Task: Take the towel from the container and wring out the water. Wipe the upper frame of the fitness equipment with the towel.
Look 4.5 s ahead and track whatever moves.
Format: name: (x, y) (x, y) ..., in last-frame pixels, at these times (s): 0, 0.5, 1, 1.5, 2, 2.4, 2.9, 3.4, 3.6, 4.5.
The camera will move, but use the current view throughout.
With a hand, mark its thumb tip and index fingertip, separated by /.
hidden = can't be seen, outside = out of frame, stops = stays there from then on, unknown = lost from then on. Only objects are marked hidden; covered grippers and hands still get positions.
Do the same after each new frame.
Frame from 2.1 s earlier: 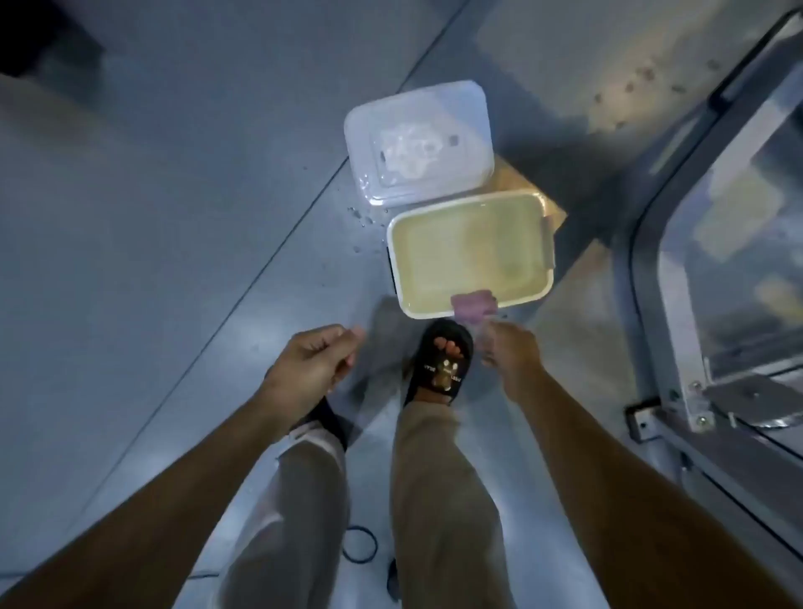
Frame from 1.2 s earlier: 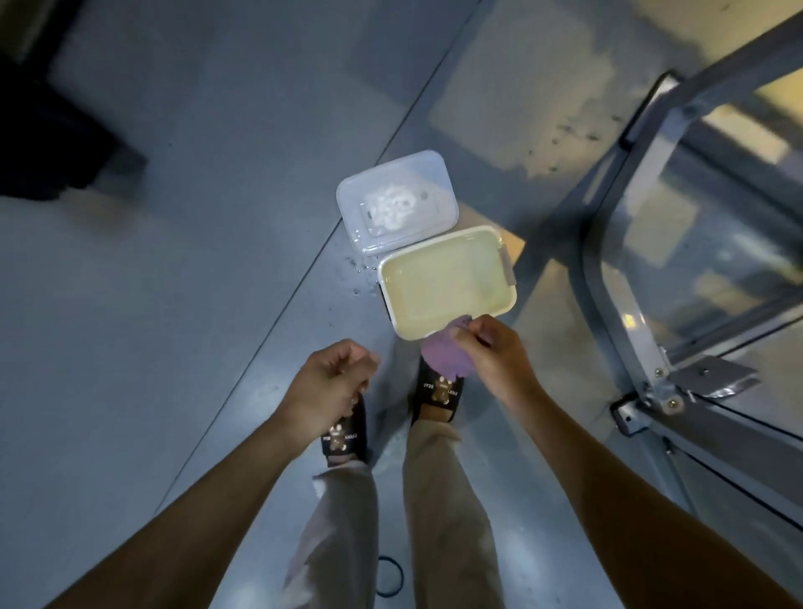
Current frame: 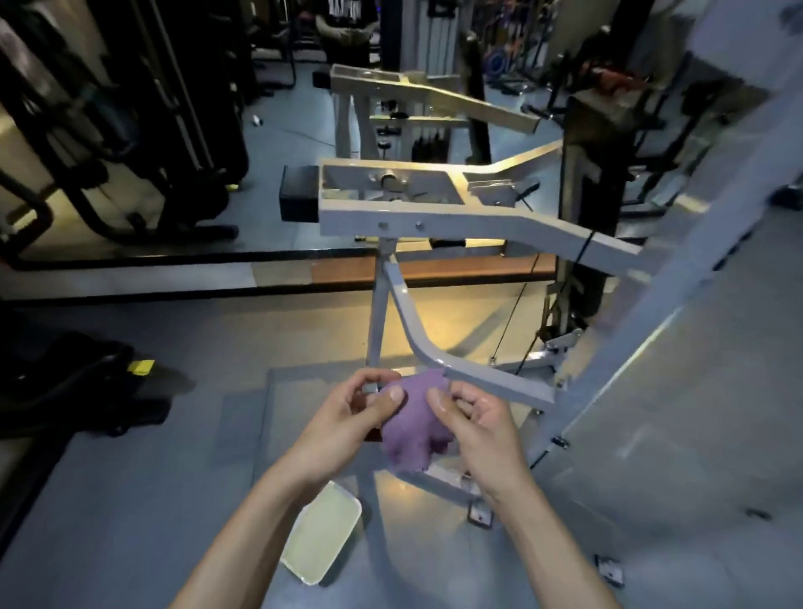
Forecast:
small purple towel: (415, 418) (691, 396) (749, 381) (772, 336) outside outside outside outside outside outside
left hand: (404, 392)/(404, 383) (664, 390)/(692, 372) (718, 390)/(739, 359) (766, 315)/(748, 321) (801, 326)/(793, 331) outside outside outside outside outside
right hand: (428, 395)/(420, 396) (701, 384)/(714, 345) (733, 395)/(751, 355) (781, 341)/(766, 335) outside/(793, 315) outside outside outside outside outside

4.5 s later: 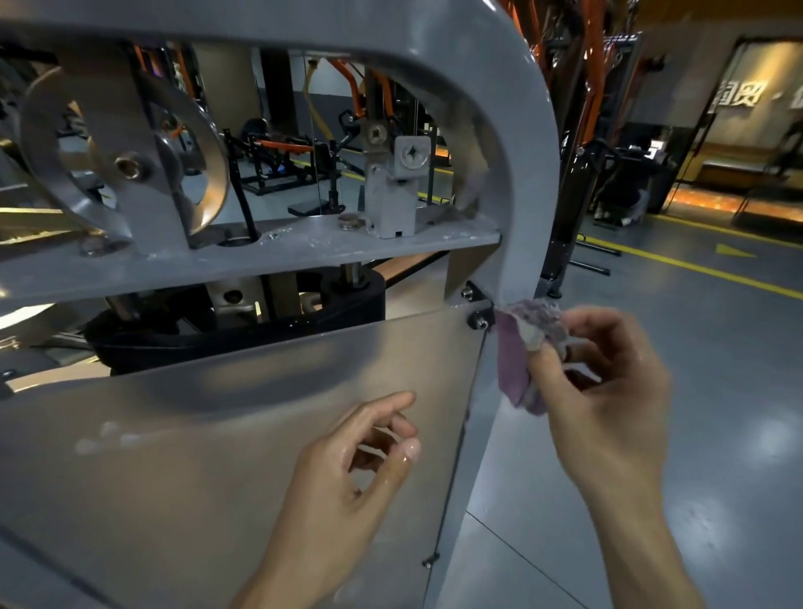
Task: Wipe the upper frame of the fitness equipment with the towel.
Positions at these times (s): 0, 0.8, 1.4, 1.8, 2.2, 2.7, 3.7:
small purple towel: (527, 354) (500, 311) (489, 317) (468, 317) (448, 320) (414, 330) (284, 363)
left hand: (413, 445)/(416, 398) (403, 441)/(407, 387) (383, 437)/(387, 390) (353, 441)/(364, 399) (339, 442)/(352, 403) (318, 447)/(332, 411) (263, 454)/(287, 427)
right hand: (534, 343)/(556, 331) (493, 315)/(499, 294) (484, 315)/(491, 295) (465, 313)/(469, 291) (444, 324)/(448, 298) (407, 333)/(405, 313) (291, 361)/(275, 338)

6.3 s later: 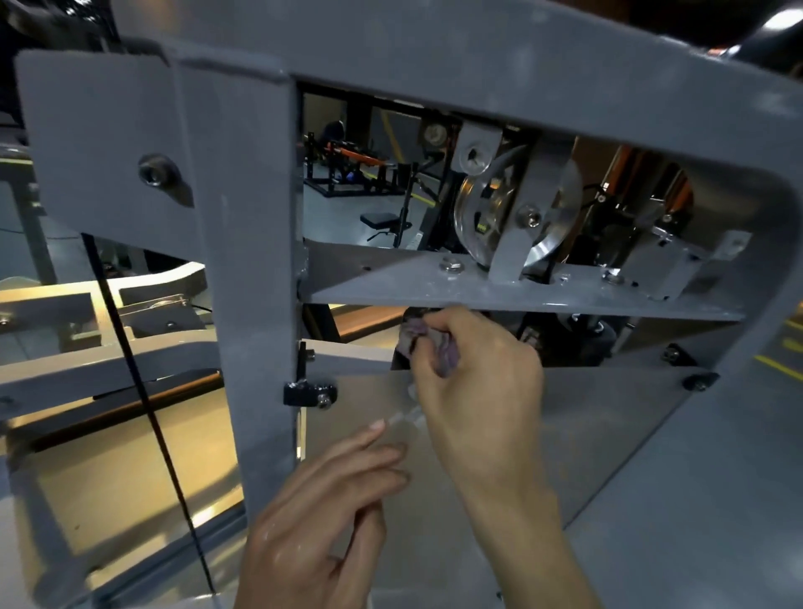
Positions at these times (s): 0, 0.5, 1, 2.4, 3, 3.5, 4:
small purple towel: (428, 345) (476, 350) (480, 356) (647, 350) (676, 446) (749, 400) (753, 403)
right hand: (432, 340)/(426, 333) (474, 340)/(472, 337) (467, 350)/(470, 327) (641, 345)/(643, 327) (664, 440)/(704, 432) (741, 393)/(742, 382) (737, 395)/(749, 379)

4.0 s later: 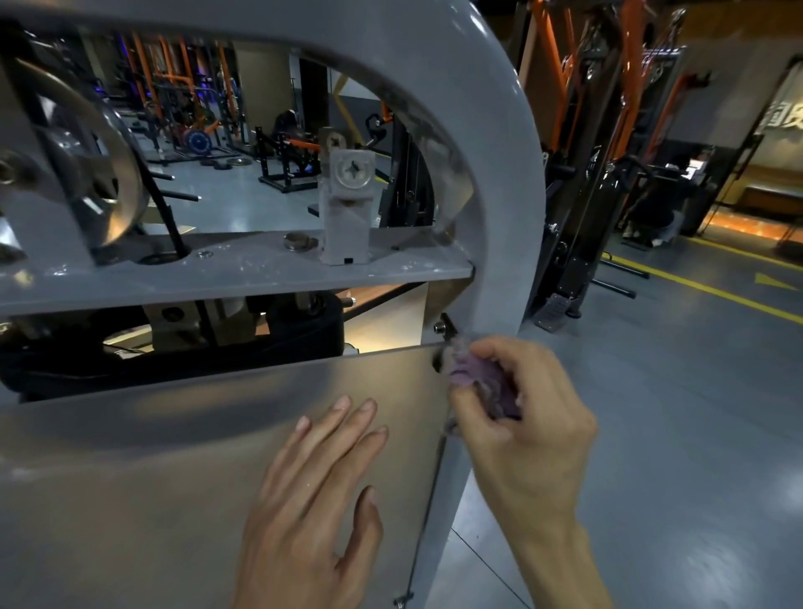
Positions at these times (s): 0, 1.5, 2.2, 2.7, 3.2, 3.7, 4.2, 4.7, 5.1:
small purple towel: (478, 382) (465, 404) (447, 413) (451, 411) (400, 431) (406, 464) (412, 487) (402, 462) (438, 408)
left hand: (366, 485)/(379, 429) (363, 482)/(380, 436) (368, 485)/(385, 439) (366, 486)/(384, 441) (359, 482)/(383, 445) (396, 496)/(388, 487) (397, 483)/(398, 460) (405, 453)/(407, 435) (346, 467)/(376, 441)
right hand: (466, 372)/(469, 351) (463, 405)/(471, 385) (450, 413)/(469, 394) (457, 407)/(474, 386) (405, 427)/(411, 404) (424, 451)/(446, 414) (413, 460)/(416, 455) (378, 479)/(405, 439) (436, 405)/(448, 423)

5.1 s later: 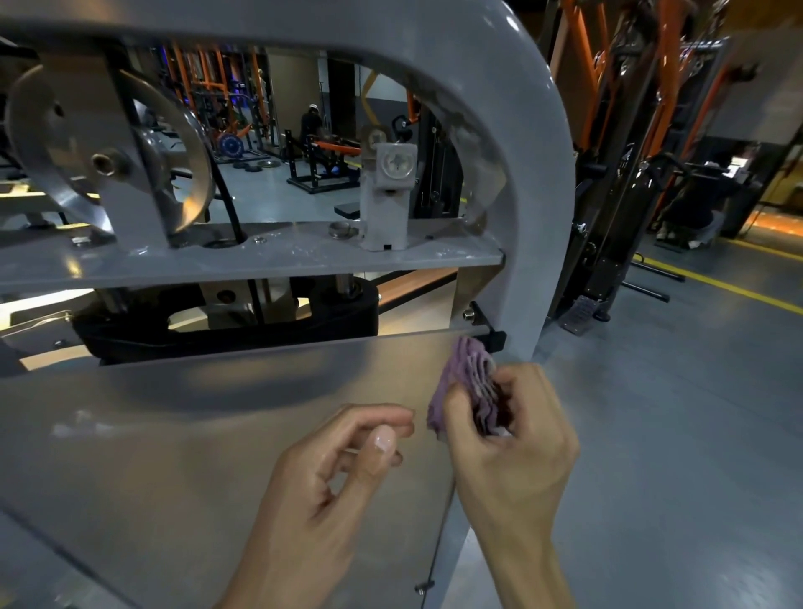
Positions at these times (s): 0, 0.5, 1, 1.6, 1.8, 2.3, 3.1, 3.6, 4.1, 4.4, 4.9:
small purple towel: (468, 388) (444, 371) (539, 360) (477, 358) (491, 356) (495, 378) (460, 378) (363, 384) (204, 398) (168, 398) (83, 401)
left hand: (386, 431)/(411, 414) (369, 448)/(397, 431) (371, 447)/(391, 426) (389, 462)/(403, 421) (397, 464)/(406, 417) (363, 470)/(384, 439) (276, 479)/(302, 451) (147, 502)/(185, 467) outside/(44, 487) outside outside
right hand: (466, 385)/(478, 401) (441, 374)/(447, 377) (530, 356)/(535, 342) (475, 362)/(468, 342) (488, 357)/(483, 338) (491, 377)/(493, 361) (457, 378)/(463, 358) (367, 394)/(370, 364) (210, 403)/(208, 377) (185, 398)/(156, 381) (88, 415)/(92, 380)

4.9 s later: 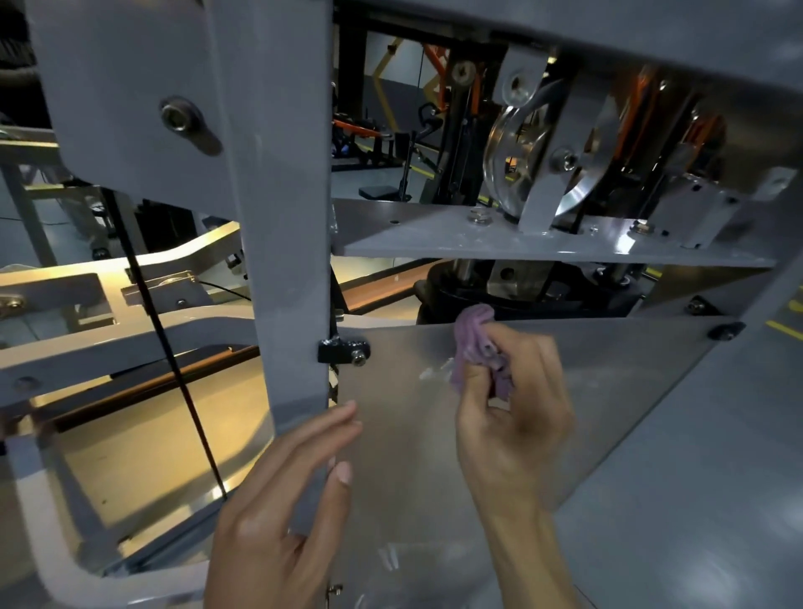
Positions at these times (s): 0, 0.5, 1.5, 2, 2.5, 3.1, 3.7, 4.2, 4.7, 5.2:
small purple towel: (479, 352) (495, 353) (418, 354) (378, 360) (410, 349) (392, 351) (303, 374) (353, 324) (349, 326) (359, 353)
left hand: (343, 468)/(362, 428) (340, 479)/(348, 418) (334, 464)/(349, 421) (335, 460)/(346, 429) (329, 453)/(343, 424) (331, 465)/(344, 429) (325, 467)/(341, 421) (312, 483)/(328, 440) (322, 474)/(336, 436) (323, 477)/(340, 437)
right hand: (490, 363)/(486, 335) (508, 364)/(502, 337) (427, 363)/(427, 322) (387, 372)/(370, 334) (417, 359)/(393, 319) (391, 370)/(367, 347) (299, 378)/(278, 359) (359, 327)/(350, 325) (344, 328)/(339, 332) (366, 354)/(336, 350)

